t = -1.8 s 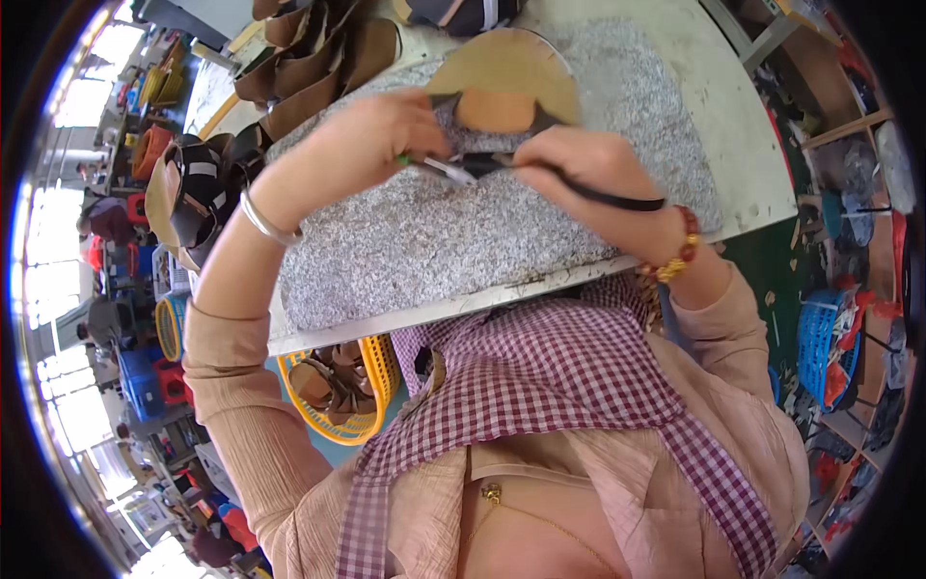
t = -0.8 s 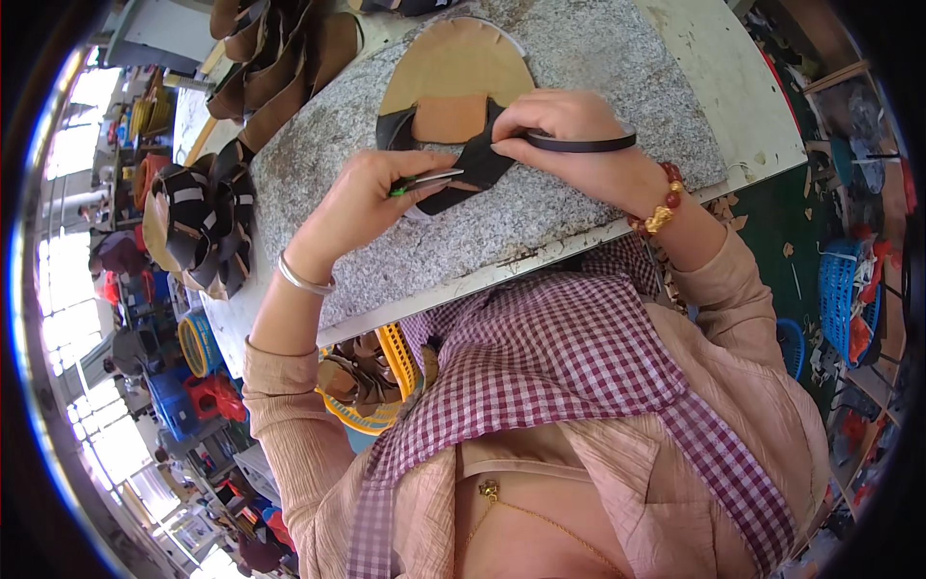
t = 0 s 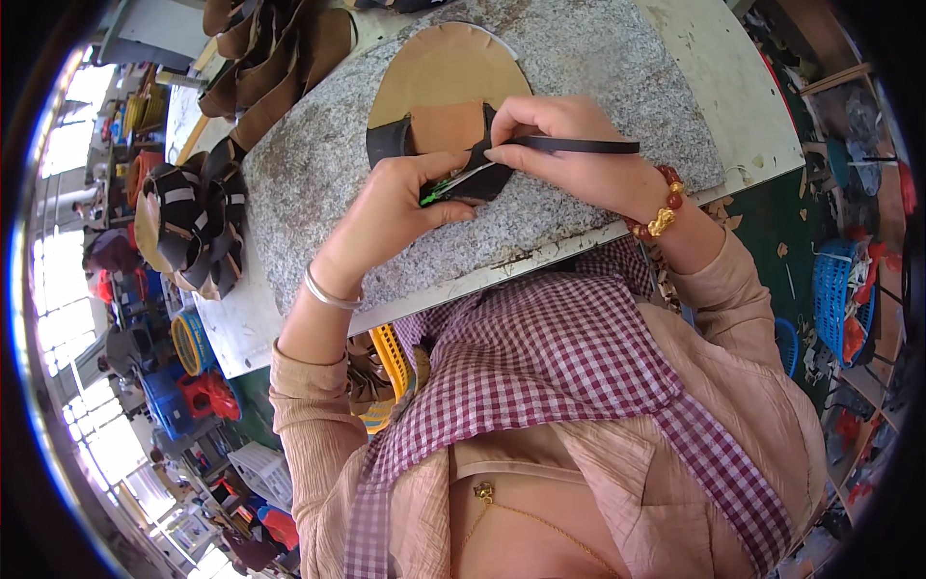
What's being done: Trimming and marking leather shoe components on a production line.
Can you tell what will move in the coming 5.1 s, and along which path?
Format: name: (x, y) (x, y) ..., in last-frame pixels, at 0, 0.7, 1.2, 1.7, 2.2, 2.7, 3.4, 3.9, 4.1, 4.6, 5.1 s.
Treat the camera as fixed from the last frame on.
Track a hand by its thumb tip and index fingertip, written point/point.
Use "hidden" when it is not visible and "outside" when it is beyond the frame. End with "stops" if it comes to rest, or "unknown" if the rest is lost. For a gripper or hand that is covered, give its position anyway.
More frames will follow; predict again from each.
green-handled thread snips: (451, 184) (448, 172) (448, 206) (466, 187) (478, 173) (477, 173) (260, 150) (197, 217) (184, 233) (162, 223) (165, 240)
thin black marking pen: (570, 145) (563, 157) (570, 155) (590, 155) (591, 156) (591, 158) (601, 144) (540, 141) (543, 141) outside (309, 45)
tan and black leather shoe upper: (446, 116) (447, 126) (451, 152) (458, 158) (460, 157) (468, 160) (389, 111) (170, 209) (165, 202) stops
tan and black leather shoe upper: outside outside outside outside outside outside outside outside outside outside (252, 109)
left hand: (461, 218)/(468, 177) (459, 196)/(473, 152) (452, 227)/(482, 178) (483, 209)/(497, 184) (493, 201)/(493, 187) (458, 196)/(484, 153) (289, 133)/(277, 120) (160, 264)/(150, 268) (180, 228)/(155, 224) (169, 215)/(164, 209) (163, 220)/(162, 208)
right hand: (506, 158)/(506, 147) (499, 167)/(502, 154) (509, 183)/(512, 168) (527, 158)/(534, 150) (538, 174)/(541, 166) (544, 170)/(540, 164) (553, 158)/(556, 153) (496, 157)/(498, 151) (497, 159)/(499, 153) outside (250, 115)/(235, 121)

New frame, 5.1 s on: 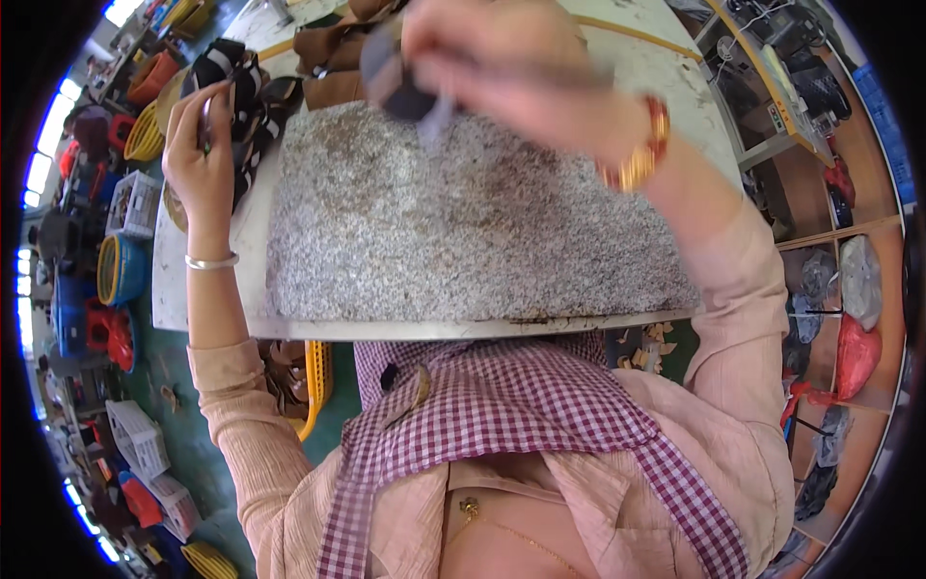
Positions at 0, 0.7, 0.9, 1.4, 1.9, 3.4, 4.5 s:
green-handled thread snips: (205, 126) (437, 217) (447, 259) (437, 184) (439, 184) (486, 194) (529, 187)
thin black marking pen: (535, 72) (606, 228) (611, 199) (537, 178) (536, 174) (594, 205) (614, 205)
tan and black leather shoe upper: (412, 69) (453, 175) (454, 196) (454, 179) (453, 179) (451, 187) (466, 208)
left hand: (219, 104)/(225, 91) (427, 253)/(436, 223) (455, 279)/(469, 244) (445, 214)/(456, 205) (456, 213)/(465, 194) (491, 211)/(508, 197) (540, 214)/(543, 210)
right hand: (432, 77)/(422, 71) (557, 213)/(555, 196) (559, 198)/(556, 176) (484, 213)/(480, 209) (484, 209)/(485, 203) (540, 182)/(539, 178) (563, 193)/(561, 183)

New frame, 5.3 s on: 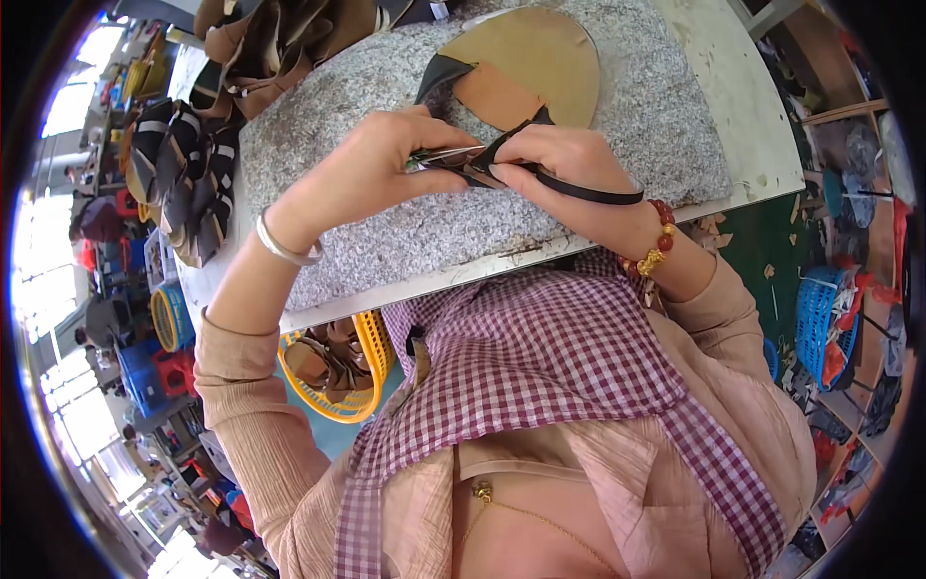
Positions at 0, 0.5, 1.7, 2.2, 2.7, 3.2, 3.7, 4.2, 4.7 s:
green-handled thread snips: (441, 156) (436, 167) (466, 161) (490, 138) (491, 137) (425, 55) hidden hidden hidden
thin black marking pen: (579, 190) (596, 157) (594, 140) (605, 134) (601, 148) (604, 140) (593, 115) (493, 1) (521, 43)
tan and black leather shoe upper: (506, 96) (498, 99) (483, 114) (482, 116) (492, 120) (490, 115) (154, 75) (146, 161) (146, 161)
tan and black leather shoe upper: outside outside outside outside outside outside outside outside (222, 29)
left hand: (448, 173)/(458, 161) (449, 184)/(452, 163) (473, 188)/(495, 158) (502, 164)/(488, 156) (473, 152)/(489, 123) (442, 72)/(425, 44) (115, 127)/(121, 122) (150, 214)/(155, 217) (177, 188)/(179, 177)
right hand: (506, 174)/(501, 165) (534, 163)/(532, 158) (527, 131)/(532, 124) (547, 145)/(556, 138) (545, 151)/(551, 147) (552, 146)/(554, 141) (547, 127)/(545, 119) (453, 22)/outside outside

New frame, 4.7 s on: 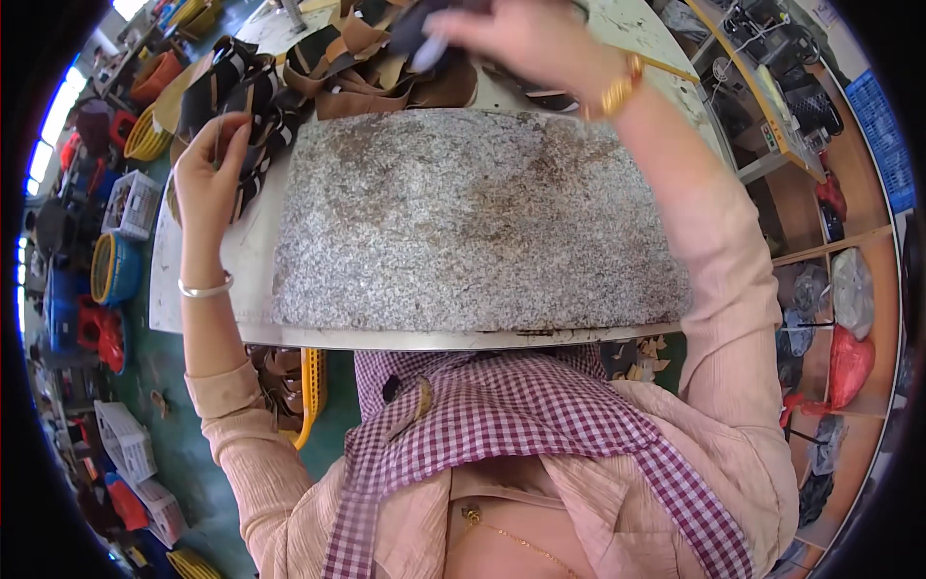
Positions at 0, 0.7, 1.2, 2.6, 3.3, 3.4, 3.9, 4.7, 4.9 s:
green-handled thread snips: hidden (464, 229) (456, 212) (466, 217) (493, 209) (495, 211) (518, 202) (622, 107) (584, 140)
thin black marking pen: (604, 180) (617, 255) (619, 184) (591, 224) (611, 211) (604, 213) (625, 206) (692, 164) (686, 244)
tan and black leather shoe upper: (431, 26) (484, 198) (474, 200) (469, 200) (480, 197) (481, 199) (487, 212) (574, 149) (613, 164)
left hand: (250, 129)/(255, 121) (457, 280)/(462, 248) (460, 250)/(475, 213) (474, 239)/(485, 229) (505, 231)/(517, 214) (512, 228)/(525, 212) (526, 222)/(542, 203) (608, 148)/(616, 134) (568, 157)/(572, 147)
right hand: (473, 15)/(463, 6) (577, 244)/(575, 216) (568, 197)/(563, 174) (540, 214)/(542, 209) (568, 211)/(568, 203) (560, 209)/(560, 200) (585, 205)/(586, 197) (710, 160)/(699, 128) (642, 204)/(636, 189)

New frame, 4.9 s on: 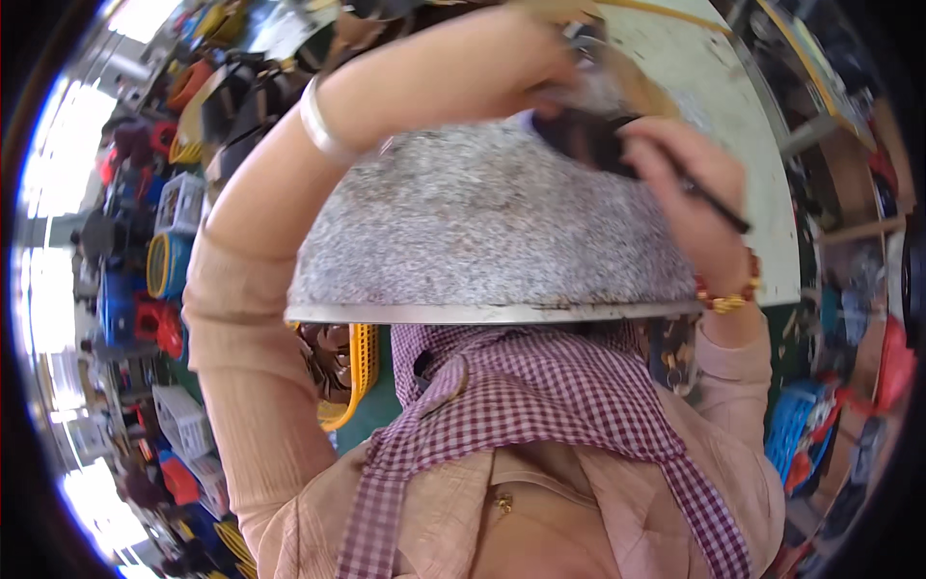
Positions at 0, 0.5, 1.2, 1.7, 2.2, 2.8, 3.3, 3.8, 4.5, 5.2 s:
green-handled thread snips: (568, 89) (504, 181) (510, 211) (543, 191) (557, 193) (572, 165) (511, 97) (373, 108) (221, 153) (361, 160)
thin black marking pen: (700, 194) (612, 266) (649, 248) (637, 245) (643, 247) (643, 258) (661, 238) (666, 155) outside outside
tan and black leather shoe upper: (600, 109) (565, 174) (563, 176) (558, 175) (551, 180) (554, 182) (574, 185) (266, 30) (231, 102) (231, 102)
tan and black leather shoe upper: (549, 22) (549, 22) (549, 22) (549, 22) (549, 22) (549, 22) (549, 22) (549, 22) (549, 22) outside
left hand: (550, 109)/(554, 97) (506, 209)/(515, 206) (509, 230)/(520, 222) (543, 232)/(543, 218) (548, 220)/(551, 211) (548, 172)/(559, 151) (522, 135)/(511, 106) (204, 61)/(212, 63) (237, 155)/(241, 150) (366, 172)/(367, 153)
right hand: (640, 150)/(633, 134) (559, 236)/(557, 226) (591, 225)/(593, 215) (591, 220)/(597, 215) (599, 227)/(606, 224) (602, 228)/(607, 225) (625, 229)/(627, 220) (626, 149)/(630, 131) outside outside

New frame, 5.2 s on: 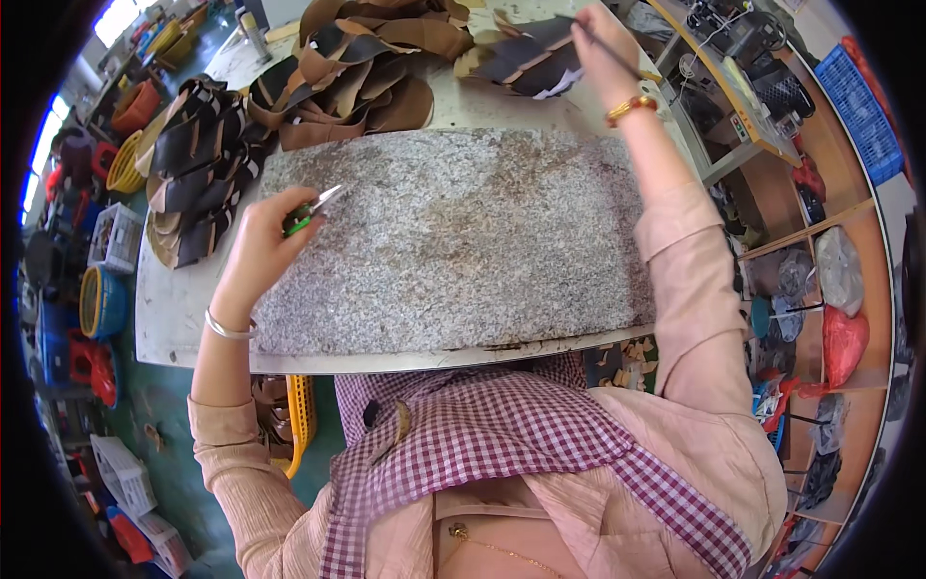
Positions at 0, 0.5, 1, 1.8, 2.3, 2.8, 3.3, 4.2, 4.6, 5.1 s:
green-handled thread snips: (313, 210) (162, 192) (402, 282) (393, 228) (406, 246) (393, 256) (426, 243) (443, 236) (427, 240) (453, 258)
thin black marking pen: (611, 51) (506, 87) (532, 283) (486, 228) (526, 233) (515, 249) (549, 231) (555, 237) (543, 334) (519, 380)
tan and black leather shoe upper: (524, 55) (387, 105) (388, 252) (390, 238) (395, 239) (396, 243) (396, 240) (399, 250) (397, 249) (400, 273)
left hand: (317, 223)/(318, 203) (195, 183)/(205, 158) (401, 307)/(408, 284) (403, 257)/(412, 239) (409, 269)/(420, 247) (408, 276)/(421, 258) (432, 263)/(442, 249) (451, 254)/(450, 244) (449, 258)/(447, 249) (470, 282)/(460, 280)
right hand: (578, 29)/(578, 25) (411, 81)/(408, 69) (469, 254)/(471, 253) (435, 261)/(435, 260) (464, 248)/(465, 242) (457, 246)/(457, 241) (494, 238)/(501, 231) (499, 233)/(500, 230) (484, 283)/(488, 284) (462, 340)/(461, 340)

